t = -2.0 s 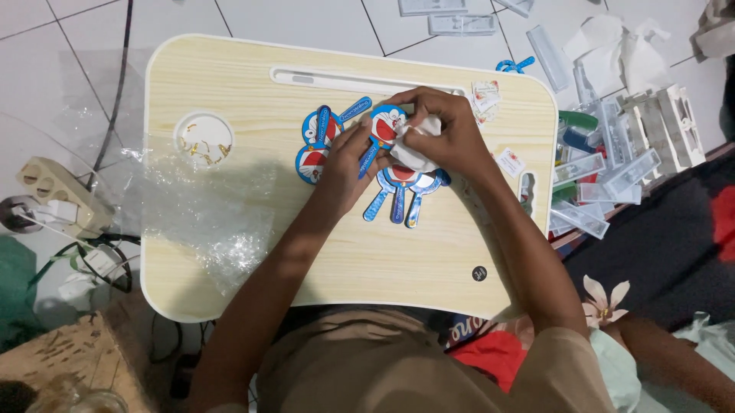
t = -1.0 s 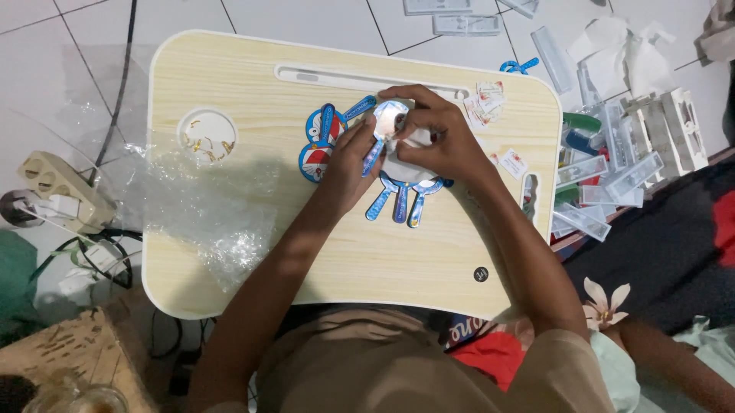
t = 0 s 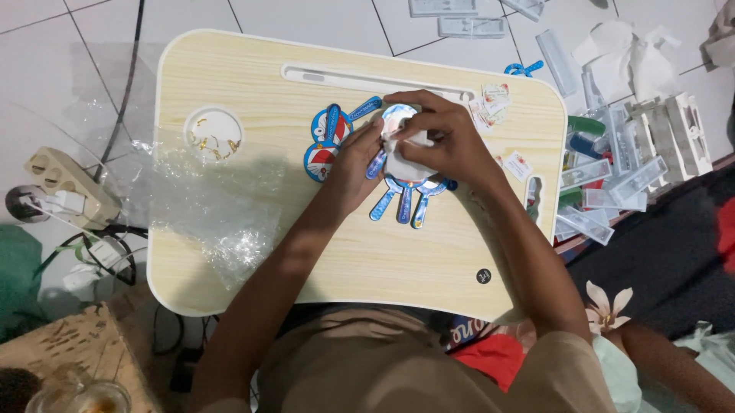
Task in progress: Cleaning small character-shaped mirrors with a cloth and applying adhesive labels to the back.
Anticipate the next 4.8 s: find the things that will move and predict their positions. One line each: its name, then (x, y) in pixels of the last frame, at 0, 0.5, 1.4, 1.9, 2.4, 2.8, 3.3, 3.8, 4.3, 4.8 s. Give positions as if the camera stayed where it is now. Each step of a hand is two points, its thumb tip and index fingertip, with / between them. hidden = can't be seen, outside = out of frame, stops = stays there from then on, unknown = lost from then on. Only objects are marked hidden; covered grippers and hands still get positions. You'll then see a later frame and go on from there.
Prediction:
crumpled white cloth: (409, 153) (412, 145) (427, 141) (429, 145) (425, 145) (423, 148) (423, 143) stops
left hand: (375, 121)/(396, 121) (376, 119)/(397, 118) (376, 119)/(391, 132) (370, 124)/(389, 126) (369, 120)/(391, 119) (363, 127)/(386, 124) (368, 127)/(387, 130) (393, 158)/(384, 118) (379, 138)/(389, 125) (379, 121)/(396, 129)
right hand: (394, 140)/(395, 138) (402, 129)/(404, 129) (416, 124)/(423, 125) (419, 131)/(422, 130) (413, 134)/(416, 131) (412, 134)/(415, 130) (414, 125)/(416, 119) (414, 131)/(417, 127) (414, 128)/(419, 126) (419, 122)/(423, 123)

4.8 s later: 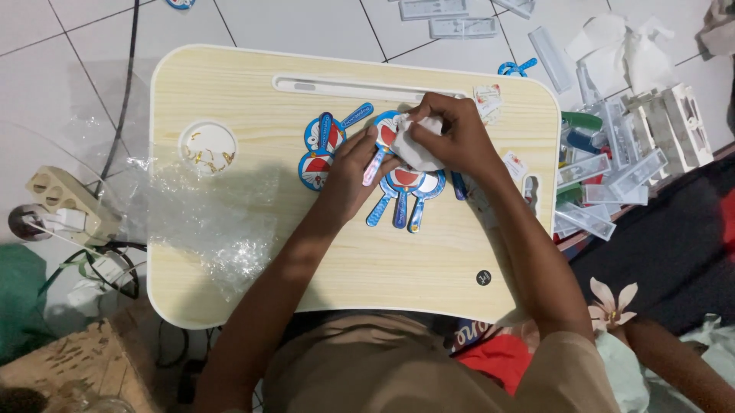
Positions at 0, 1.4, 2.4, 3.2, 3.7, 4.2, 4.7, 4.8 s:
crumpled white cloth: (416, 145) (400, 137) (407, 137) (406, 135) (409, 135) (403, 134) (393, 148) (397, 148)
left hand: (372, 125)/(389, 133) (373, 126)/(393, 120) (368, 129)/(385, 123) (372, 126)/(392, 119) (398, 158)/(385, 127) (394, 158)/(393, 130) (366, 131)/(387, 118) (367, 129)/(389, 116)
right hand: (411, 125)/(415, 126) (393, 127)/(388, 121) (397, 125)/(392, 118) (398, 123)/(394, 115) (399, 122)/(394, 112) (398, 120)/(393, 108) (383, 131)/(378, 128) (385, 134)/(382, 130)

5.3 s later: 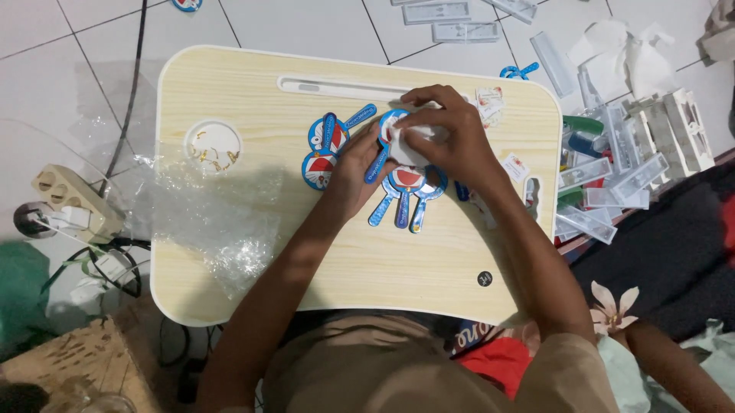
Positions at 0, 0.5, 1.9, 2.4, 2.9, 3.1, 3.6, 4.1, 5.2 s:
crumpled white cloth: (411, 145) (415, 138) (411, 139) (412, 147) (419, 149) (423, 135) (416, 149) (429, 145) (423, 146)
right hand: (402, 130)/(396, 124) (403, 126)/(397, 120) (406, 136)/(397, 132) (406, 142)/(395, 140) (403, 154)/(400, 152) (409, 134)/(399, 132) (402, 149)/(395, 148) (410, 145)/(406, 144) (413, 146)/(402, 143)

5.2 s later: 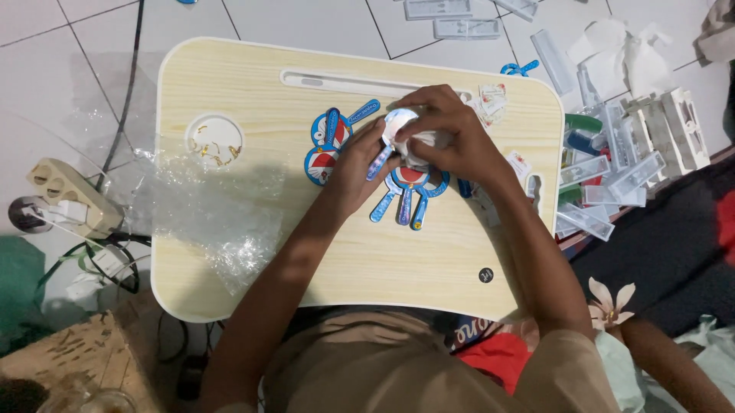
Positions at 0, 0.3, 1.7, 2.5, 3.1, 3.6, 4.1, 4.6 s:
crumpled white cloth: (421, 141) (431, 135) (389, 178) (398, 157) (387, 172) (419, 132) (410, 131) (416, 144)
right hand: (412, 141)/(401, 138) (422, 131)/(411, 127) (380, 167)/(385, 166) (385, 150)/(390, 149) (383, 159)/(388, 159) (409, 122)/(413, 121) (407, 124)/(405, 120) (409, 137)/(409, 128)

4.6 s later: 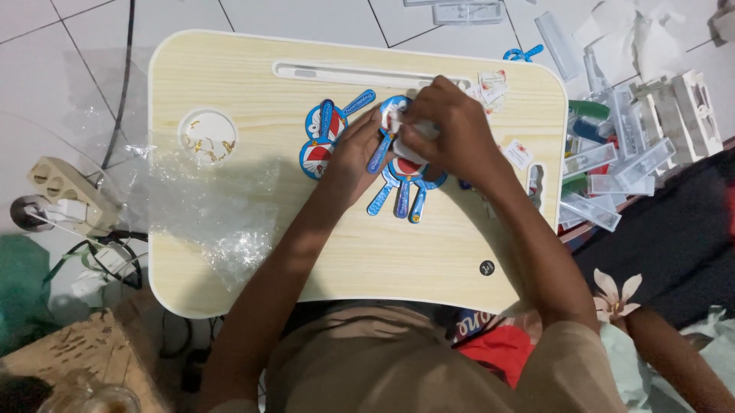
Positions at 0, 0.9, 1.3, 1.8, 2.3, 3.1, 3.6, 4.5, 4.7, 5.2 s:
blue Doraemon hand mirror: (393, 122) (391, 128) (390, 125) (400, 130) (403, 198) (485, 198) (469, 198) (502, 195) (573, 231) (428, 164)
crumpled white cloth: (413, 138) (410, 123) (416, 123) (465, 133) (427, 249) (476, 263) (467, 263) (546, 259) (561, 287) (478, 234)
clear plastic sleeve: hidden hidden hidden hidden hidden hidden (223, 162) (274, 244) (283, 230) (358, 188)
left hand: (375, 122)/(392, 108) (372, 120)/(393, 107) (369, 116)/(392, 103) (380, 130)/(396, 116) (379, 208)/(375, 159) (252, 172)/(233, 148) (268, 175)/(272, 180) (184, 216)/(189, 171) (201, 169)/(212, 119) (317, 170)/(321, 162)
right hand: (406, 131)/(406, 121) (399, 117)/(397, 116) (402, 119)/(401, 116) (457, 120)/(458, 112) (399, 240)/(395, 241) (486, 233)/(473, 242) (473, 234)/(463, 243) (513, 243)/(520, 238) (566, 272)/(556, 257) (472, 200)/(467, 203)

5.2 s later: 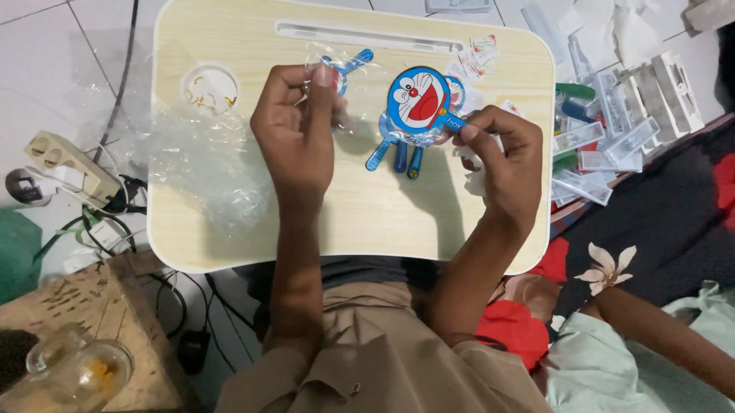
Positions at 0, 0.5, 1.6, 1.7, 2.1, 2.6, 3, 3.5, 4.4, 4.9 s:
blue Doraemon hand mirror: (425, 103) (420, 89) (462, 108) (461, 109) (454, 117) (457, 112) (455, 117) (464, 115) (400, 115) (385, 98)
crumpled white cloth: (473, 170) (462, 168) (504, 171) (503, 171) (500, 173) (500, 171) (501, 171) (511, 171) (440, 141) (398, 114)
clear plastic sleeve: (362, 101) (371, 82) (336, 68) (337, 71) (342, 77) (341, 79) (343, 76) (400, 138) hidden hidden
left hand: (324, 78)/(327, 77) (398, 97)/(420, 83) (357, 89)/(371, 80) (360, 89)/(371, 82) (363, 90)/(374, 89) (368, 90)/(382, 91) (368, 88)/(379, 84) (383, 141)/(361, 103) (374, 83)/(426, 96) (368, 78)/(409, 75)
right hand: (467, 136)/(462, 140) (461, 125)/(456, 138) (516, 127)/(507, 122) (513, 128)/(504, 125) (507, 132)/(498, 134) (507, 128)/(498, 130) (511, 130)/(503, 128) (528, 121)/(513, 137) (453, 127)/(452, 121) (390, 114)/(385, 98)

